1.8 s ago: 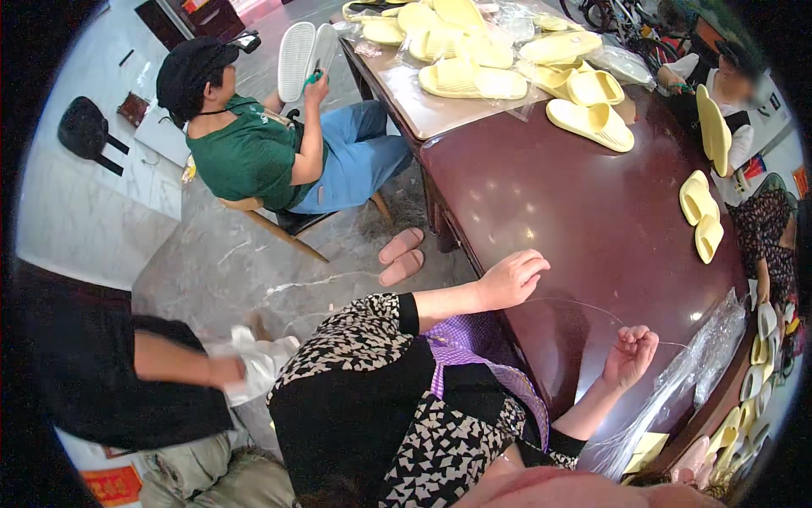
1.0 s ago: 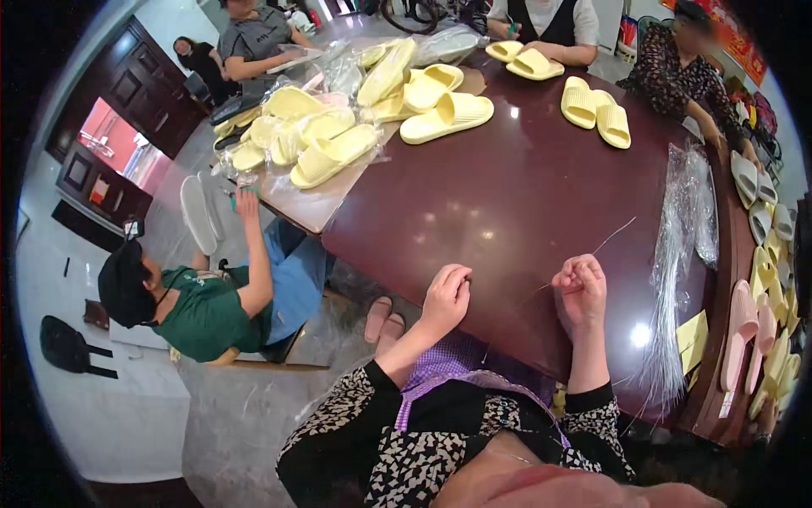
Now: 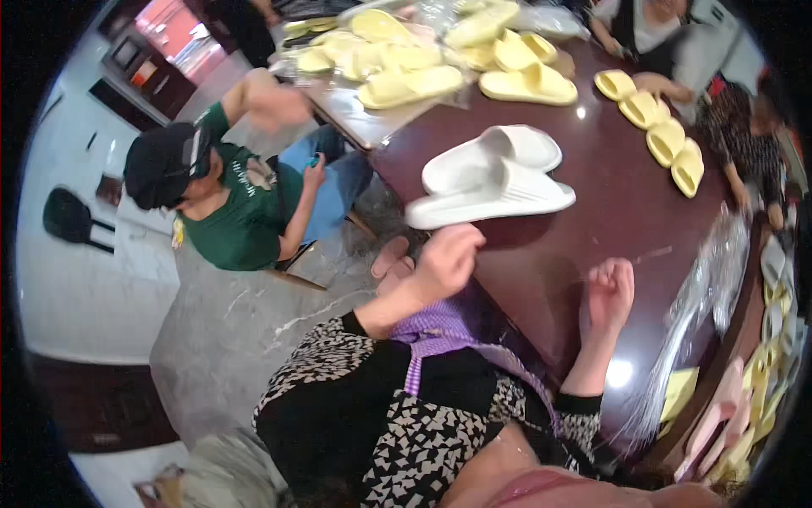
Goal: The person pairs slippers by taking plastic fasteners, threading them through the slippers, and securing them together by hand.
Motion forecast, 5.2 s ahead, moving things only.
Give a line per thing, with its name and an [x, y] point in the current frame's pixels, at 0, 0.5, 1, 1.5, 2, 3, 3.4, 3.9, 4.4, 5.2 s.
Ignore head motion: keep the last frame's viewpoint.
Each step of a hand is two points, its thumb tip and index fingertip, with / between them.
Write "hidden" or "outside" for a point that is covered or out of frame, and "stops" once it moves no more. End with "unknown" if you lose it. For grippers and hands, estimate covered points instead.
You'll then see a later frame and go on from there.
white slipper: [491, 155] [513, 159] [562, 233] [572, 240] [572, 240] [572, 240] [572, 240] [564, 240] [568, 243] [546, 283]
white slipper: [492, 201] [528, 234] [595, 275] [603, 280] [603, 280] [603, 280] [603, 280] [603, 280] [603, 280] [578, 314]
thin clear plastic fastener: [613, 265] [607, 260] [629, 268] [629, 285] [575, 338] [634, 261] [637, 244] [599, 200] [616, 207] [603, 224]
left hand: [475, 253]/[481, 244] [511, 199]/[510, 167] [587, 242]/[578, 229] [589, 304]/[590, 307] [545, 343]/[554, 340] [585, 259]/[582, 257] [585, 252]/[584, 251] [586, 244]/[587, 240] [590, 222]/[598, 210] [597, 218]/[599, 221]
right hand: [622, 272]/[618, 274] [622, 258]/[616, 259] [638, 268]/[632, 269] [635, 284]/[631, 285] [578, 334]/[576, 340] [647, 268]/[643, 279] [645, 233]/[648, 236] [596, 191]/[596, 190] [619, 199]/[617, 199] [610, 231]/[607, 228]

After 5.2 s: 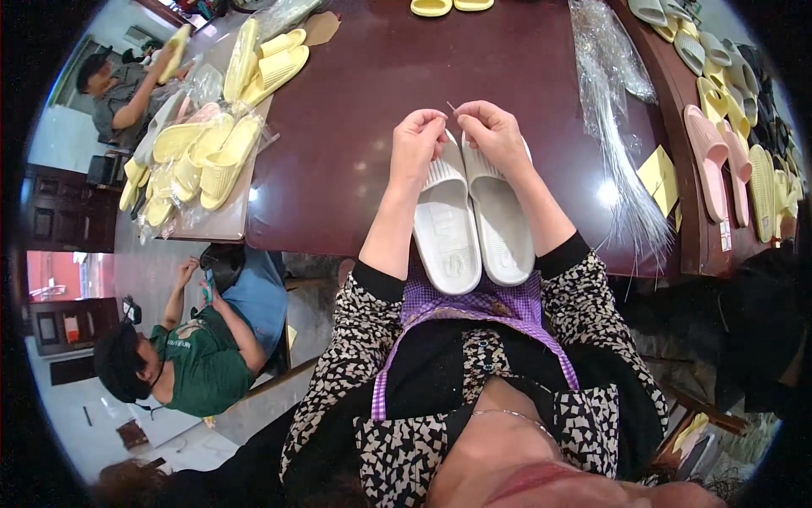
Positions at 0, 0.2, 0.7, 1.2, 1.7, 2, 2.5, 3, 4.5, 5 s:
white slipper: [445, 213] [445, 214] [446, 215] [444, 214] [439, 217] [443, 201] [455, 203] [717, 103] [704, 99] [704, 99]
white slipper: [501, 210] [502, 211] [501, 212] [499, 210] [489, 217] [510, 198] [518, 171] [749, 94] [741, 126] [741, 126]
left hand: [442, 119]/[446, 119] [437, 117]/[441, 118] [437, 122]/[441, 121] [444, 126]/[447, 125] [446, 129]/[449, 128] [380, 129]/[378, 122] [381, 143]/[382, 136] [385, 151]/[385, 141] [499, 171]/[499, 162] [524, 138]/[525, 137]
right hand: [462, 119]/[458, 118] [461, 124]/[457, 124] [461, 128]/[458, 127] [463, 126]/[461, 125] [461, 126]/[459, 124] [485, 165]/[485, 160] [484, 174]/[496, 177] [735, 92]/[738, 77] [588, 137]/[591, 137] [572, 173]/[572, 169]

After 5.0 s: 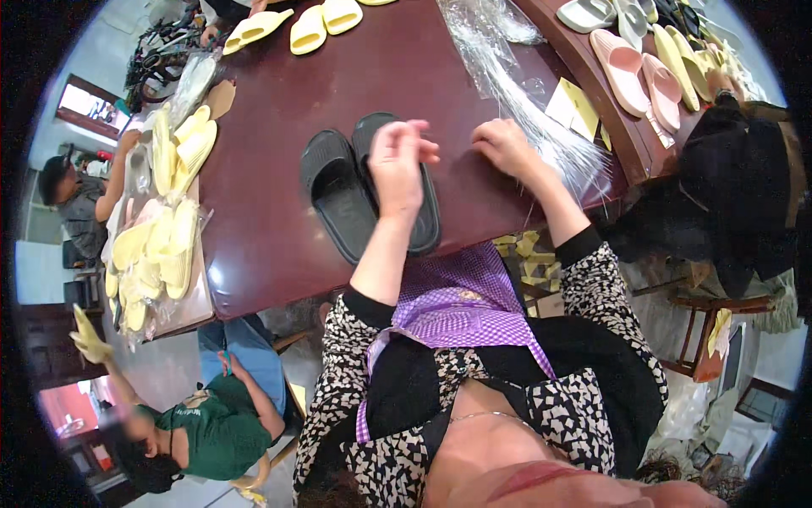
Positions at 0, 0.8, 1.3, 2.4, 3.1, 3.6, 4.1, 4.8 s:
thin clear plastic fastener: [472, 146] [397, 190] [395, 258] [382, 201] [370, 187] [377, 182] [378, 178] [372, 109]
left hand: [410, 129]/[412, 128] [341, 212]/[347, 211] [333, 236]/[340, 238] [345, 193]/[349, 194] [347, 188]/[350, 188] [348, 185]/[353, 185] [343, 175]/[346, 173] [345, 170]/[347, 165]
right hand: [480, 141]/[479, 138] [422, 128]/[405, 139] [446, 182]/[441, 192] [415, 179]/[408, 159] [394, 179]/[383, 154] [383, 152]/[374, 141] [357, 131]/[358, 123] [378, 102]/[385, 99]

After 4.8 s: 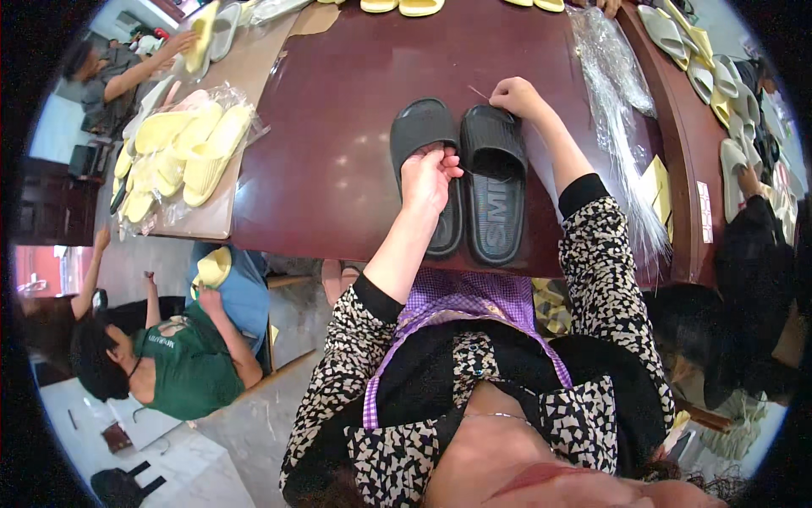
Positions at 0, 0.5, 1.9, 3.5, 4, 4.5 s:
black slipper: [425, 171] [423, 187] [433, 213] [444, 214] stops
black slipper: [494, 183] [494, 183] [492, 213] [496, 221] stops
thin clear plastic fastener: [485, 102] [420, 117] [461, 99] [463, 120] [462, 119] [461, 128]
left hand: [439, 148]/[443, 144] [435, 145]/[440, 144] [454, 117]/[454, 114] [453, 116]/[455, 118] [453, 117]/[455, 119] [453, 126]/[455, 125]
right hand: [489, 96]/[494, 96] [426, 114]/[427, 114] [468, 90]/[459, 92] [477, 121]/[476, 122] [475, 121]/[474, 123] [469, 126]/[467, 127]

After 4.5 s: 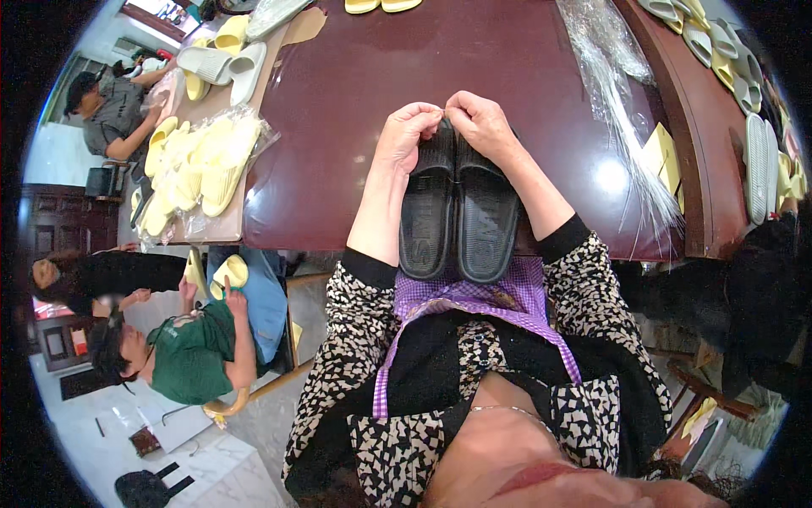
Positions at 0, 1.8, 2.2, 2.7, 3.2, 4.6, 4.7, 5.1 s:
black slipper: [428, 201] hidden hidden hidden [684, 75] stops
black slipper: [486, 203] hidden hidden hidden hidden [724, 119] stops
thin clear plastic fastener: hidden hidden hidden hidden [539, 205] [419, 173] [429, 169] [407, 171]
bundle of plastic fasteners in clear bag: [615, 124] [615, 124] [614, 125] [575, 136] [567, 131] [576, 112] stops
left hand: [437, 112]/[438, 110] [382, 135]/[384, 129] unknown
right hand: [451, 110]/[450, 111] [659, 128]/[661, 124] [613, 157]/[620, 158] [594, 152]/[596, 150] [574, 146]/[570, 141] [499, 144]/[477, 131] [448, 186]/[426, 180] [426, 183]/[418, 179]

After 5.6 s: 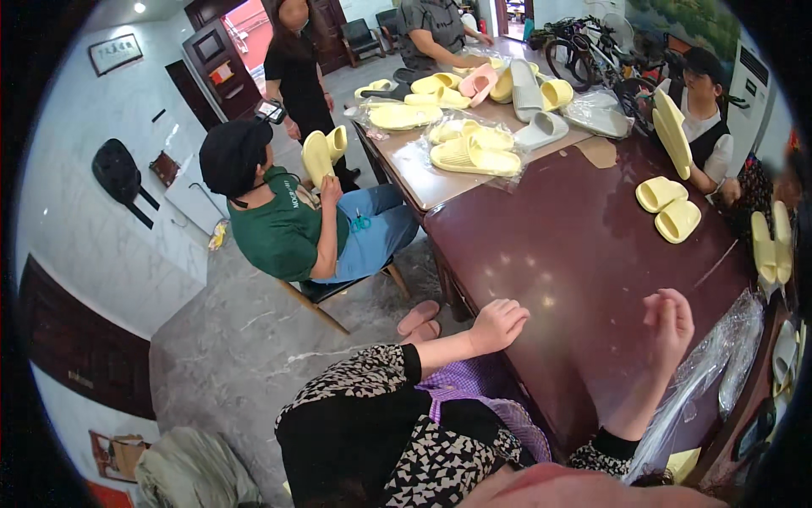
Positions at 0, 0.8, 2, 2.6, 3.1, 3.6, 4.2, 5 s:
yellow slipper: hidden hidden hidden hidden [341, 152] [341, 152] [558, 224] [586, 283]
yellow slipper: hidden hidden hidden hidden [368, 164] [368, 164] [368, 164] [627, 344]
thin clear plastic fastener: [641, 298] [685, 315] [668, 310] [671, 309] [671, 312] [686, 318] [703, 325] [707, 326]
left hand: [523, 318]/[524, 314] [523, 306]/[526, 298] [416, 172]/[477, 132] [430, 180]/[479, 154] [442, 186]/[482, 168] [449, 191]/[481, 176] [533, 233]/[527, 190] [591, 298]/[584, 289]
right hand: [664, 299]/[660, 290] [724, 327]/[720, 309] stops

